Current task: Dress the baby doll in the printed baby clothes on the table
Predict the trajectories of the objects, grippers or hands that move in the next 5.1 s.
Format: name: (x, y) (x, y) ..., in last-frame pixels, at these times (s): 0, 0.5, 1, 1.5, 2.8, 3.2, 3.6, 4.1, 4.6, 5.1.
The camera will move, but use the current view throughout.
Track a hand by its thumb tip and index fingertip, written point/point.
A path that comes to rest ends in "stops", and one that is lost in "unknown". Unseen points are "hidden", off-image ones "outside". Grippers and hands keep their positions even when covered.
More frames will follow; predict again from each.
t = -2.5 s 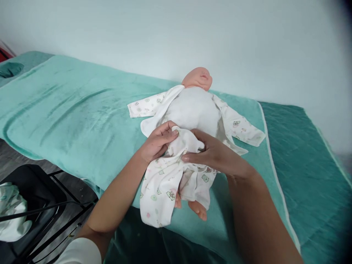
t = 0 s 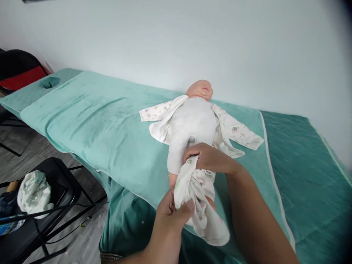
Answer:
printed baby pants: (198, 197) (188, 194) (185, 195) (186, 191) (181, 175) (184, 170) (185, 169) (186, 168) (184, 169) (182, 166)
left hand: (198, 205)/(193, 190) (172, 202)/(171, 205) (166, 194)/(169, 189) (166, 173)/(166, 179) (168, 164)/(164, 169) (166, 152)/(165, 156) (162, 147)/(161, 154) (162, 127)/(164, 125) (164, 120)/(163, 119) (155, 115)/(157, 115)

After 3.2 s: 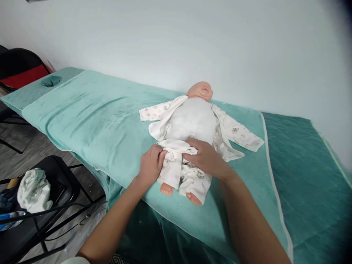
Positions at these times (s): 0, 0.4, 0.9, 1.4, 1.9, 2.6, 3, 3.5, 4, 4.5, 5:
printed baby pants: (182, 170) (182, 170) (183, 168) (181, 169) (180, 166) (182, 162) (184, 158) (183, 160) (183, 160) (183, 161) (184, 158)
printed baby shirt: (165, 117) (165, 117) (165, 117) (166, 114) (162, 112) (161, 109) stops
left hand: (165, 152)/(163, 156) (160, 147)/(159, 154) (161, 127)/(162, 125) (163, 120)/(162, 119) (154, 115)/(156, 115) (176, 127)/(173, 131) (172, 121)/(168, 125) (173, 126)/(171, 129) (170, 135)/(170, 132) (168, 133)/(169, 133) (170, 123)/(166, 124)
right hand: (184, 153)/(185, 154) (181, 151)/(183, 148) (187, 143)/(183, 148) (180, 158)/(180, 153) (186, 144)/(185, 143) (198, 135)/(201, 126) (207, 130)/(209, 131) (207, 138)/(209, 141) (208, 144)/(210, 147) (207, 145)/(210, 149) (213, 130)/(215, 134)

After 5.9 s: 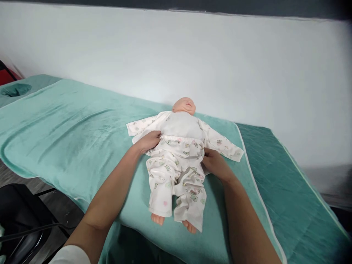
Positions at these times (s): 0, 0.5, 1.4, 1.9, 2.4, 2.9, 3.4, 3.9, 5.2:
left hand: (166, 144)/(166, 141) (164, 144)/(171, 135) (168, 139)/(173, 133) (173, 145)/(177, 135) (164, 138)/(170, 137) (173, 138)/(172, 136) (174, 141)/(169, 140) (170, 123)/(166, 125) (166, 128)/(165, 127)
right hand: (196, 155)/(191, 155) (197, 146)/(199, 144) (194, 149)/(200, 145) (191, 153)/(199, 145) (197, 147)/(200, 145) (205, 143)/(206, 143) (195, 148)/(202, 145) (194, 131)/(200, 138) (198, 130)/(199, 131)

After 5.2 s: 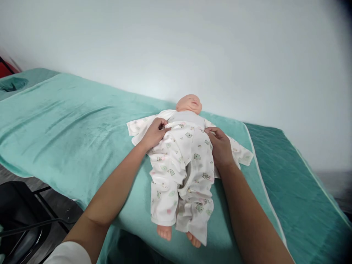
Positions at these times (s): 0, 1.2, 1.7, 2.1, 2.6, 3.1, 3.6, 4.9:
right hand: (204, 131)/(206, 132) (211, 132)/(213, 125) (218, 131)/(216, 126) (203, 133)/(206, 133) (202, 133)/(206, 135) (201, 133)/(203, 128) (201, 135)/(204, 134) (206, 134)/(202, 138)

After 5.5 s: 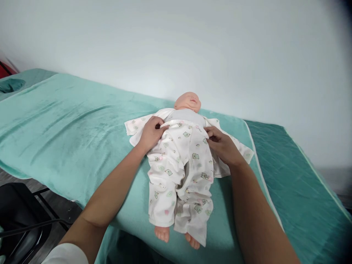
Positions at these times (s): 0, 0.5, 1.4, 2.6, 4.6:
left hand: (168, 126)/(163, 129) (166, 123)/(162, 129) (159, 126)/(158, 125) (168, 131)/(171, 132) (170, 131)/(175, 129)
right hand: (202, 139)/(207, 142) (204, 135)/(209, 140) (206, 139)/(203, 136) (198, 139)/(201, 134) (198, 137)/(195, 137)

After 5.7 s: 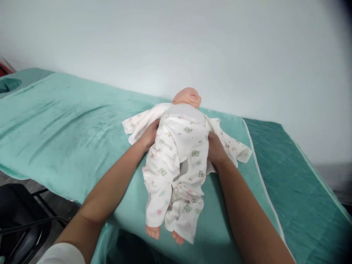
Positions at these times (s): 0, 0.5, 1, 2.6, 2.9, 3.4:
right hand: (191, 138)/(190, 137) (193, 135)/(191, 135) (194, 133)/(191, 131) (193, 130)/(194, 129) (193, 125)/(193, 128) (191, 113)/(195, 117)

